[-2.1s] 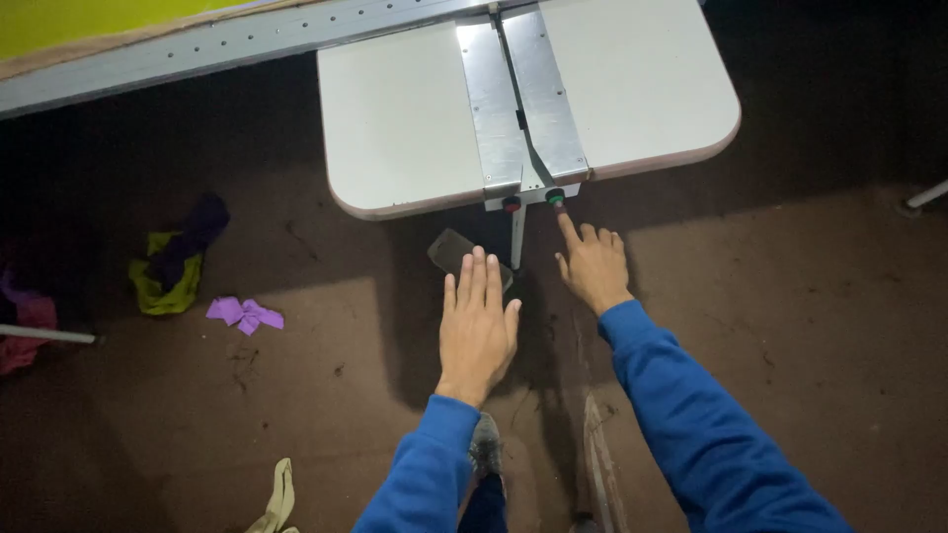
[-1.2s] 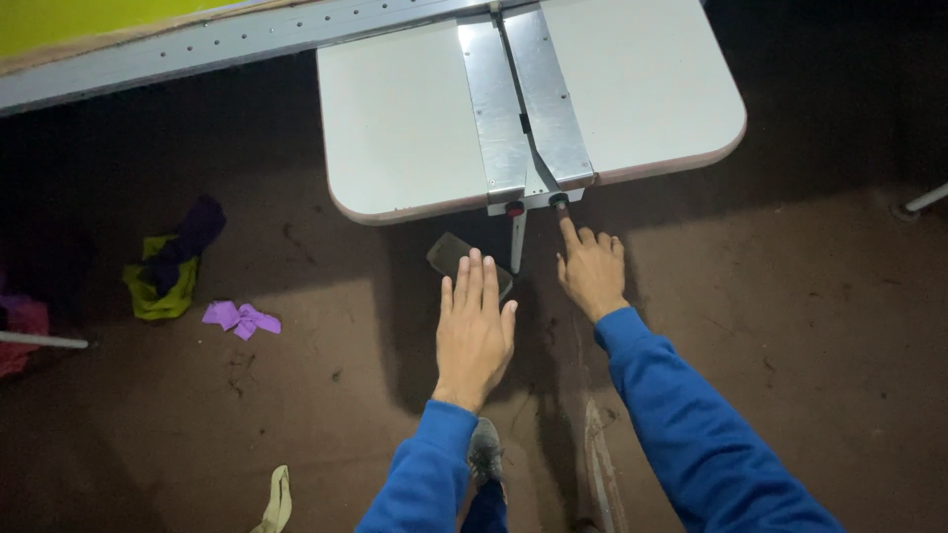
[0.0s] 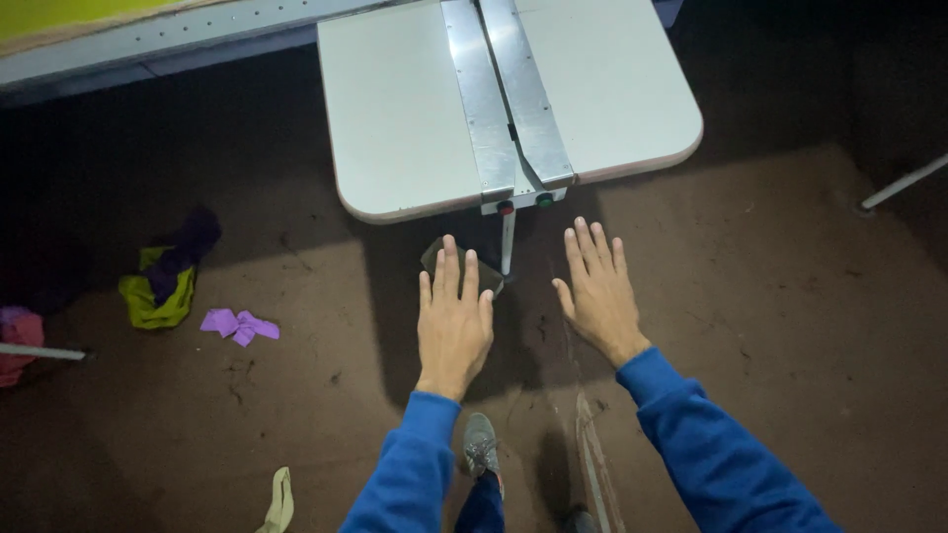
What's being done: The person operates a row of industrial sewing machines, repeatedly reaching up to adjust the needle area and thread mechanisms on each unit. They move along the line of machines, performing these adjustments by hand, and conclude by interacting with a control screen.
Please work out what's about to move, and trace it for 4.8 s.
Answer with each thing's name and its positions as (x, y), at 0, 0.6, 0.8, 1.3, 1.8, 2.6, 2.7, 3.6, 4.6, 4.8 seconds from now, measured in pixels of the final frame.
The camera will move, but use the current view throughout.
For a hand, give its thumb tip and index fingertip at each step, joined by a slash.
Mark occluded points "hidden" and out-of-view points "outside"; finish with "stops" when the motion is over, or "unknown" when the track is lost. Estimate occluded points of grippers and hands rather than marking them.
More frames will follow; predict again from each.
left hand: (488, 292)/(473, 254) (478, 300)/(465, 262) (475, 297)/(460, 259) (470, 300)/(456, 261) (467, 319)/(458, 288) (454, 292)/(437, 239) (455, 280)/(434, 228) (460, 289)/(436, 240) stops
right hand: (557, 282)/(568, 234) (547, 289)/(558, 240) (542, 290)/(552, 241) (533, 290)/(539, 241) (532, 302)/(537, 276) (503, 276)/(510, 242) (498, 274)/(506, 228) (504, 268)/(509, 224) stops

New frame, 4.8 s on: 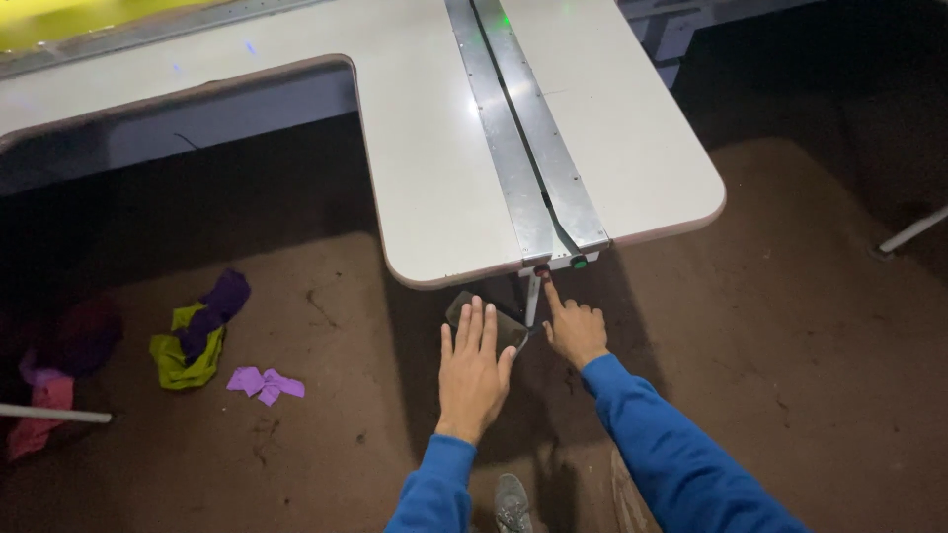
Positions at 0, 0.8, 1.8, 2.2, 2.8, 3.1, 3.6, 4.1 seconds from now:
left hand: (512, 349)/(492, 309) (513, 350)/(491, 311) (512, 349)/(489, 313) (506, 346)/(484, 311) (429, 372)/(405, 336) (260, 331)/(238, 293) (65, 233)/(48, 211) outside
right hand: (545, 325)/(548, 284) (546, 326)/(548, 285) (547, 322)/(545, 282) (544, 326)/(550, 294) (519, 343)/(519, 295) (380, 273)/(372, 213) (158, 183)/(151, 132) (27, 77)/(19, 47)

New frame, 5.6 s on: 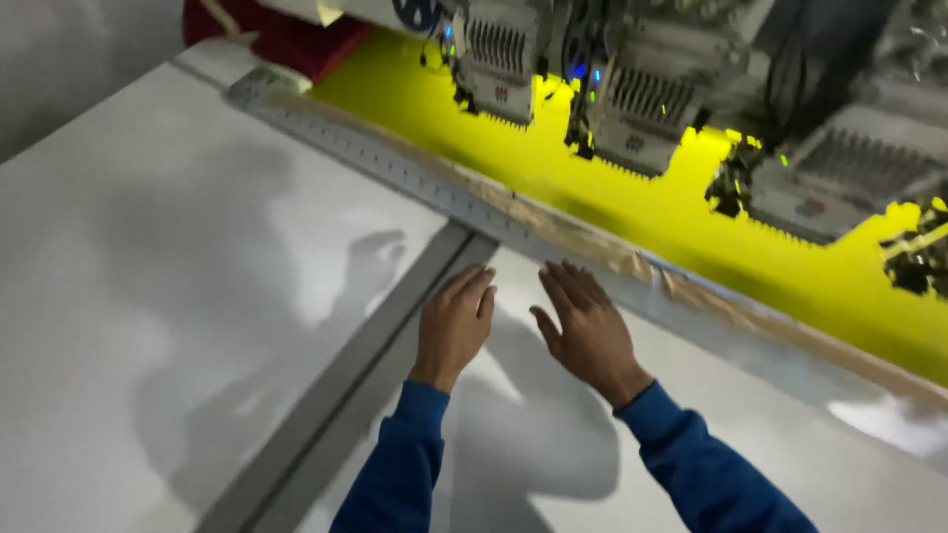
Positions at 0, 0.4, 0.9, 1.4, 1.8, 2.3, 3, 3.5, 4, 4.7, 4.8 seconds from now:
left hand: (492, 292)/(492, 273) (436, 156)/(435, 139) (436, 111)/(437, 103) (442, 83)/(444, 77) (440, 70)/(443, 65) (439, 72)/(440, 65) (439, 70)/(442, 64) (474, 130)/(467, 127) (521, 177)/(520, 171) (563, 141)/(564, 140) (566, 135)/(566, 131)
right hand: (530, 311)/(536, 273) (460, 185)/(463, 157) (449, 159)/(455, 137) (449, 141)/(464, 117) (445, 137)/(463, 113) (444, 137)/(460, 112) (445, 136)/(468, 118) (452, 147)/(467, 121) (519, 186)/(533, 172) (548, 199)/(582, 171) (549, 197)/(582, 168)

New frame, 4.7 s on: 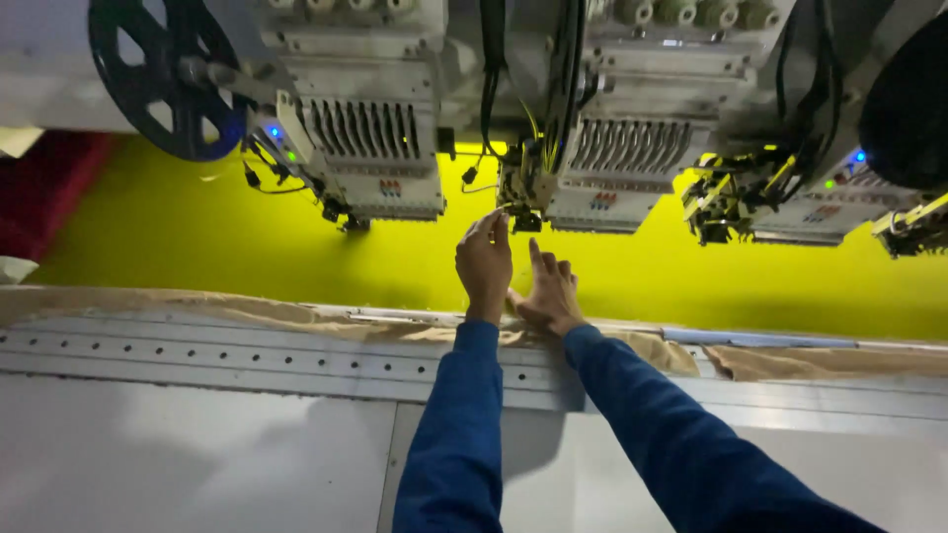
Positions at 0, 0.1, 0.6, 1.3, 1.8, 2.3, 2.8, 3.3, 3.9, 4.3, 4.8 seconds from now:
left hand: (504, 216)/(500, 211) (505, 207)/(499, 199) (500, 191)/(495, 181) (500, 204)/(497, 200) (523, 260)/(525, 259) (546, 279)/(528, 262) (636, 313)/(623, 294) (652, 299)/(647, 288) (713, 212)/(714, 201) (711, 214)/(711, 205) (720, 207)/(721, 206)
right hand: (506, 293)/(532, 239) (505, 289)/(530, 234) (508, 283)/(526, 229) (508, 279)/(530, 233) (526, 283)/(534, 241) (547, 300)/(549, 263) (644, 309)/(649, 285) (687, 296)/(691, 271) (683, 292)/(709, 248) (682, 287)/(709, 247) (701, 299)/(712, 240)

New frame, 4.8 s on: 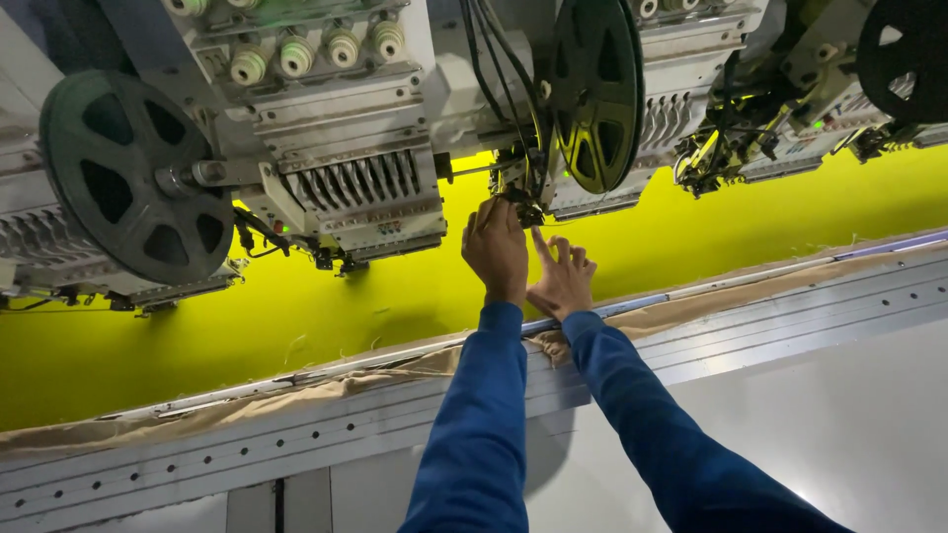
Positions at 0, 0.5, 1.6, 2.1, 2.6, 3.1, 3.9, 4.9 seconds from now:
left hand: (511, 204)/(513, 202) (515, 203)/(514, 203) (543, 272)/(545, 273) (648, 317)/(645, 294) (688, 234)/(678, 214) (679, 173)/(671, 163) (668, 268)/(667, 242) (757, 297)/(720, 265)
right hand: (533, 288)/(531, 228) (532, 284)/(532, 228) (546, 281)/(553, 250) (688, 266)/(698, 246) (683, 265)/(685, 230) (663, 247)/(670, 206) (657, 248)/(667, 213) (791, 266)/(797, 244)

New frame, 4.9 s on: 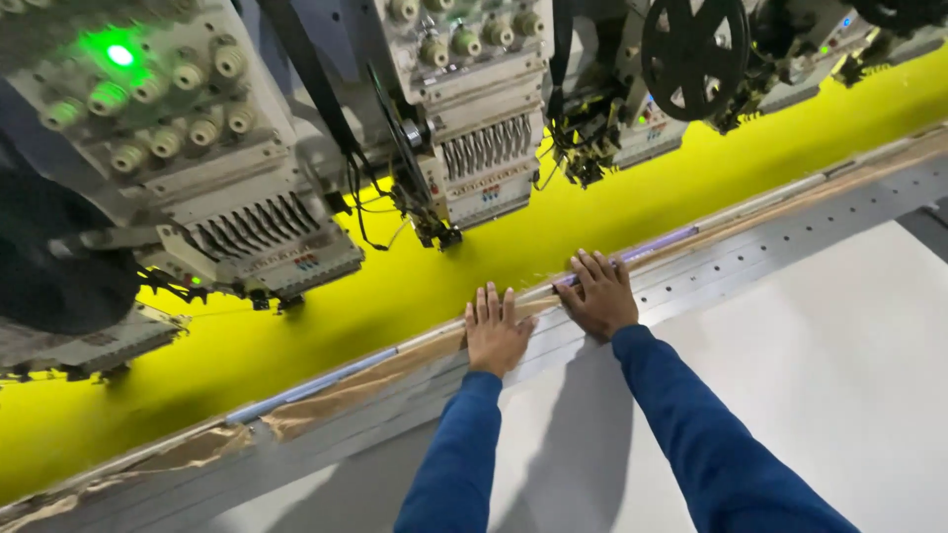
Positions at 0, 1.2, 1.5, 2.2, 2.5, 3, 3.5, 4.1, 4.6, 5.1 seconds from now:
left hand: (536, 319)/(510, 291) (564, 224)/(558, 212) (567, 172)/(553, 167) (561, 168)/(558, 166) (561, 166)/(563, 169) (564, 170)/(560, 174) (574, 246)/(570, 213) (573, 241)/(570, 204) (573, 234)/(569, 203) (569, 232)/(563, 215)
right hand: (555, 287)/(571, 261) (569, 245)/(569, 204) (569, 242)/(569, 196) (571, 239)/(570, 195) (569, 241)/(569, 196) (568, 243)/(570, 200) (570, 250)/(567, 209) stops

